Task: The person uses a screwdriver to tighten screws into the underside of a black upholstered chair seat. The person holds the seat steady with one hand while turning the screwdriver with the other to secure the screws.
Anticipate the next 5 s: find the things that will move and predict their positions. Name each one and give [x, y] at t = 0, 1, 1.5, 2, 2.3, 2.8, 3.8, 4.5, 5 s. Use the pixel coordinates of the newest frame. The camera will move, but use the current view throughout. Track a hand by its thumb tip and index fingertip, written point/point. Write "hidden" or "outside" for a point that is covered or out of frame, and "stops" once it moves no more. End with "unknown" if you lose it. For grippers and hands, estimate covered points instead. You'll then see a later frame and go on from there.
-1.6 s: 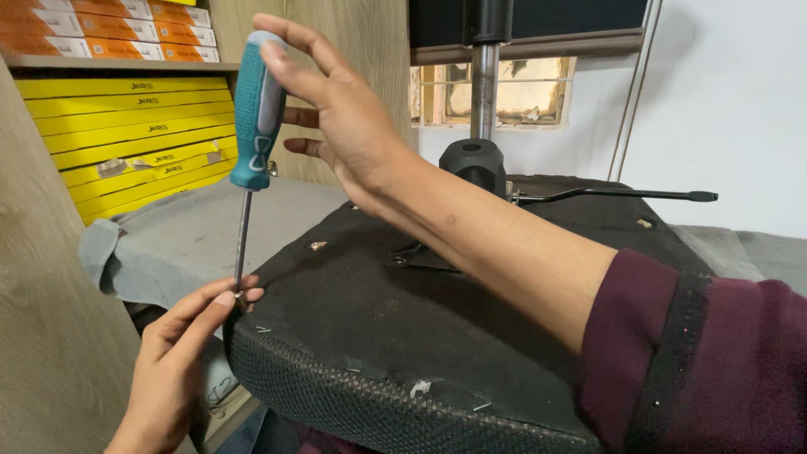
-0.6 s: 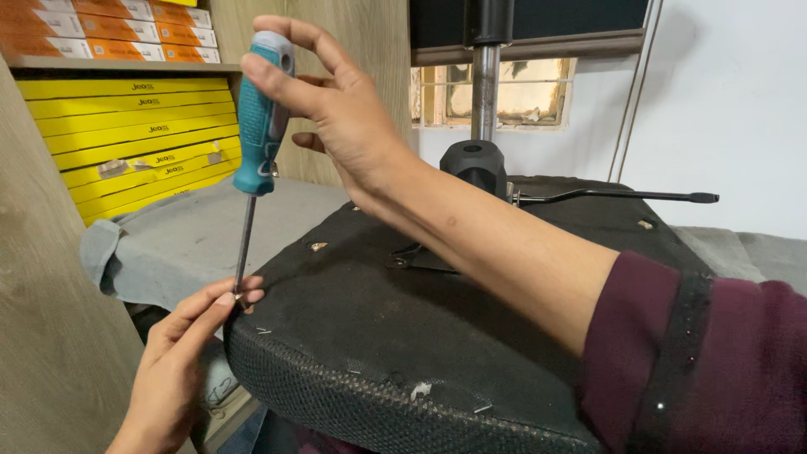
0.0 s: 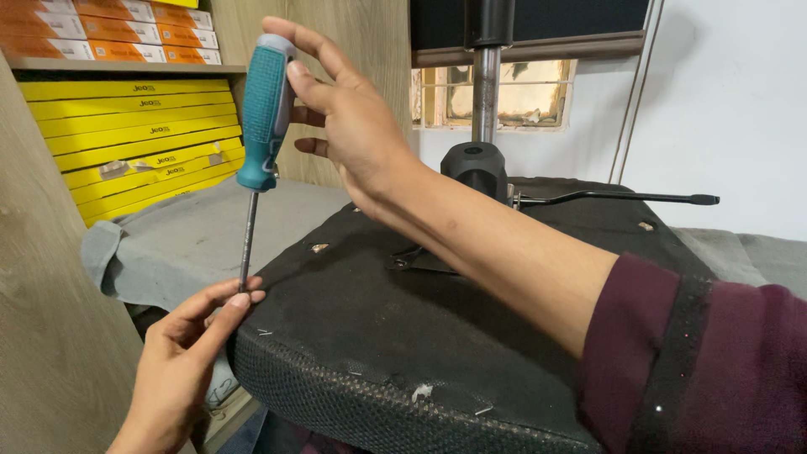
right hand: [275, 56]/[261, 28] [265, 73]/[255, 33] [263, 79]/[260, 37] [276, 65]/[267, 30] [285, 67]/[274, 39] [282, 79]/[281, 36] [268, 74]/[264, 28] [271, 65]/[255, 29] [273, 62]/[263, 37]

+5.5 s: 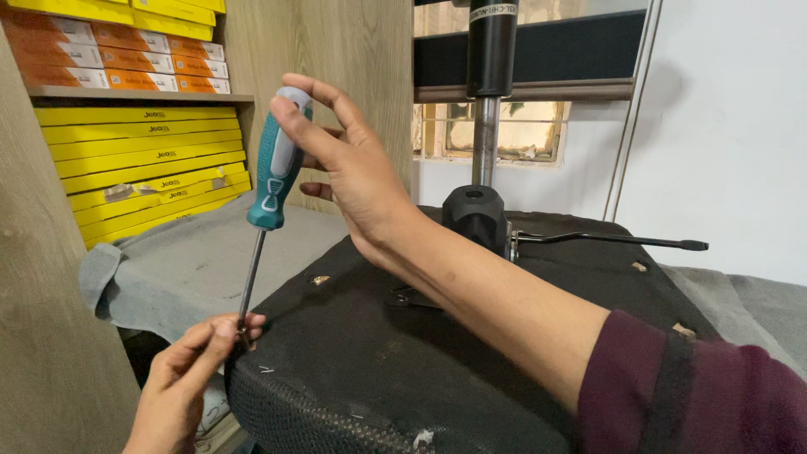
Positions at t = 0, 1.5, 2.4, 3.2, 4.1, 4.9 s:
right hand: [289, 119]/[285, 89] [298, 110]/[289, 83] [292, 123]/[282, 73] [292, 122]/[290, 76] [287, 112]/[296, 75] [293, 115]/[293, 87]

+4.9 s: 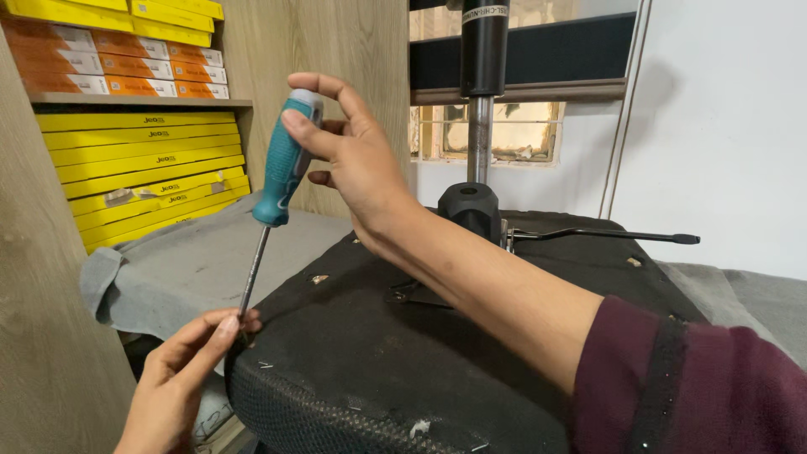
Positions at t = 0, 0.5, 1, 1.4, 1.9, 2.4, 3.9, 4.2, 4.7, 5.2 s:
left hand: [228, 325]/[246, 315] [245, 328]/[249, 326] [247, 330]/[249, 328] [242, 322]/[259, 315] [226, 321]/[252, 313] [225, 320]/[244, 314] [228, 323]/[251, 312] [238, 326]/[251, 320] [235, 324]/[256, 317] [222, 319]/[250, 312]
right hand: [291, 117]/[291, 90] [295, 113]/[297, 85] [288, 112]/[280, 77] [308, 105]/[284, 74] [304, 106]/[285, 71] [288, 110]/[277, 67] [294, 113]/[289, 75] [275, 111]/[277, 65] [285, 113]/[298, 72] [270, 114]/[282, 56]

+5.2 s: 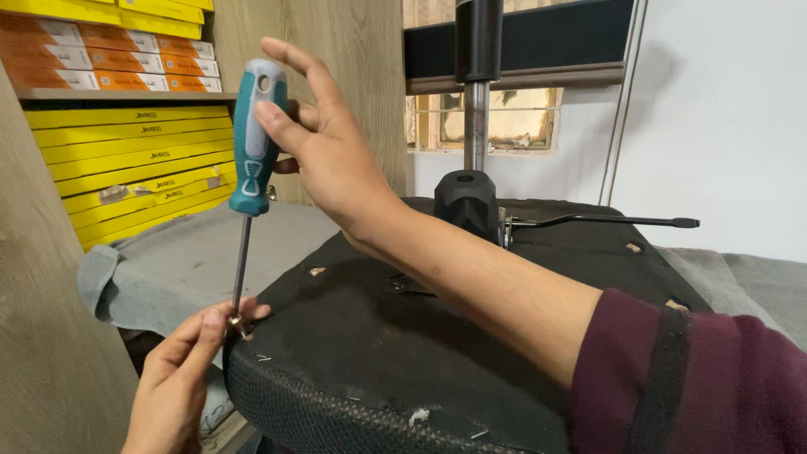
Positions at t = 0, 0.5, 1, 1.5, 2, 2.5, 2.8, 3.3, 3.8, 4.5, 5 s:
teal and grey screwdriver: [250, 189] [257, 188] [257, 191] [251, 193] [258, 193] [279, 181] [290, 189] [279, 169] [496, 219] [796, 224] outside
small silver screw: [238, 327] [238, 324] [238, 321] hidden hidden hidden [240, 329] [335, 303] [451, 270] [711, 244] [806, 338]
left hand: [215, 315]/[244, 307] [236, 316]/[250, 315] [225, 313]/[247, 303] [237, 324]/[244, 318] [235, 331]/[241, 315] [226, 319]/[248, 306] [225, 312]/[242, 306] [321, 267]/[333, 247] [452, 232]/[476, 238] [660, 287]/[651, 247] [627, 315]/[632, 301]
right hand: [252, 102]/[264, 42] [262, 117]/[274, 42] [268, 120]/[277, 55] [237, 137]/[256, 59] [253, 126]/[275, 64] [284, 105]/[302, 57] [280, 120]/[300, 66] [270, 188]/[247, 113] [475, 252]/[437, 193] [737, 257]/[758, 220] outside

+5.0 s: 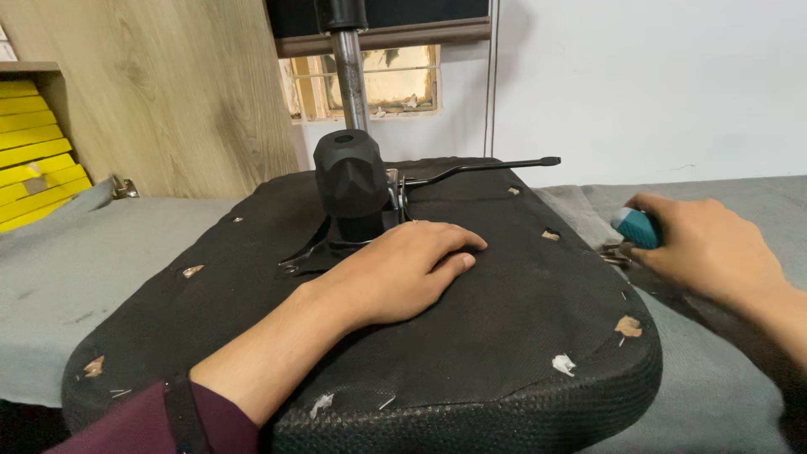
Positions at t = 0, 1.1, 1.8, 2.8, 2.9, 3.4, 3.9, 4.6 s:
teal and grey screwdriver: [638, 228] [546, 141] [107, 120] [141, 168] [144, 168] [132, 161] [119, 152] [107, 154]
small silver screw: [188, 271] [188, 271] [188, 271] [188, 271] [188, 271] [179, 272] [163, 266] [150, 269]
left hand: [471, 259]/[478, 246] [385, 270]/[405, 253] [168, 254]/[179, 234] [157, 227]/[172, 218] [160, 224]/[176, 216] [153, 218]/[165, 206] [139, 213]/[157, 211] [127, 217]/[144, 214]
right hand: [628, 250]/[636, 214] [500, 174]/[492, 106] [8, 124]/[38, 94] [88, 113]/[113, 83] [94, 113]/[120, 86] [76, 105]/[102, 73] [63, 86]/[88, 60] [48, 96]/[63, 51]

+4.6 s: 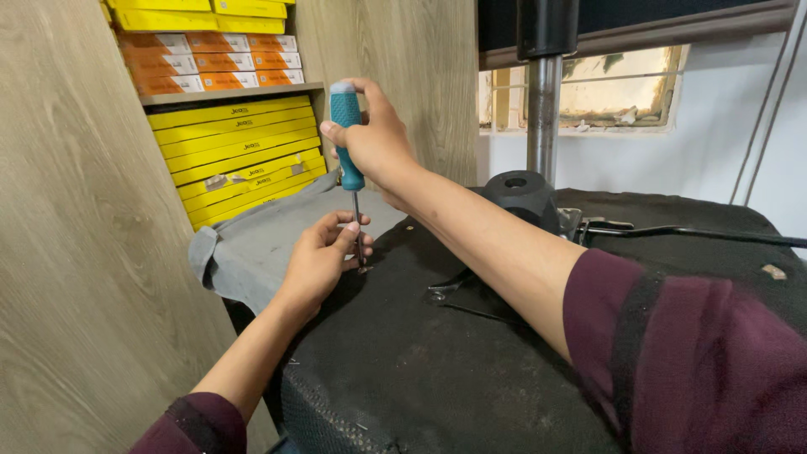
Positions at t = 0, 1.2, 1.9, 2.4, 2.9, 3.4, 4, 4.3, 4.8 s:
left hand: [355, 225]/[366, 223] [358, 227]/[360, 229] [357, 219]/[367, 219] [356, 218]/[363, 218] [359, 221]/[368, 222] [362, 226]/[361, 230] [365, 229]/[370, 225] [369, 242]/[360, 246] [371, 239]/[354, 251]
right hand: [324, 126]/[340, 87] [337, 89]/[339, 66] [323, 98]/[331, 79] [333, 80]/[329, 74] [353, 87]/[341, 79] [341, 83]/[343, 79] [365, 83]/[348, 74] [343, 83]/[341, 80] [366, 94]/[349, 75]

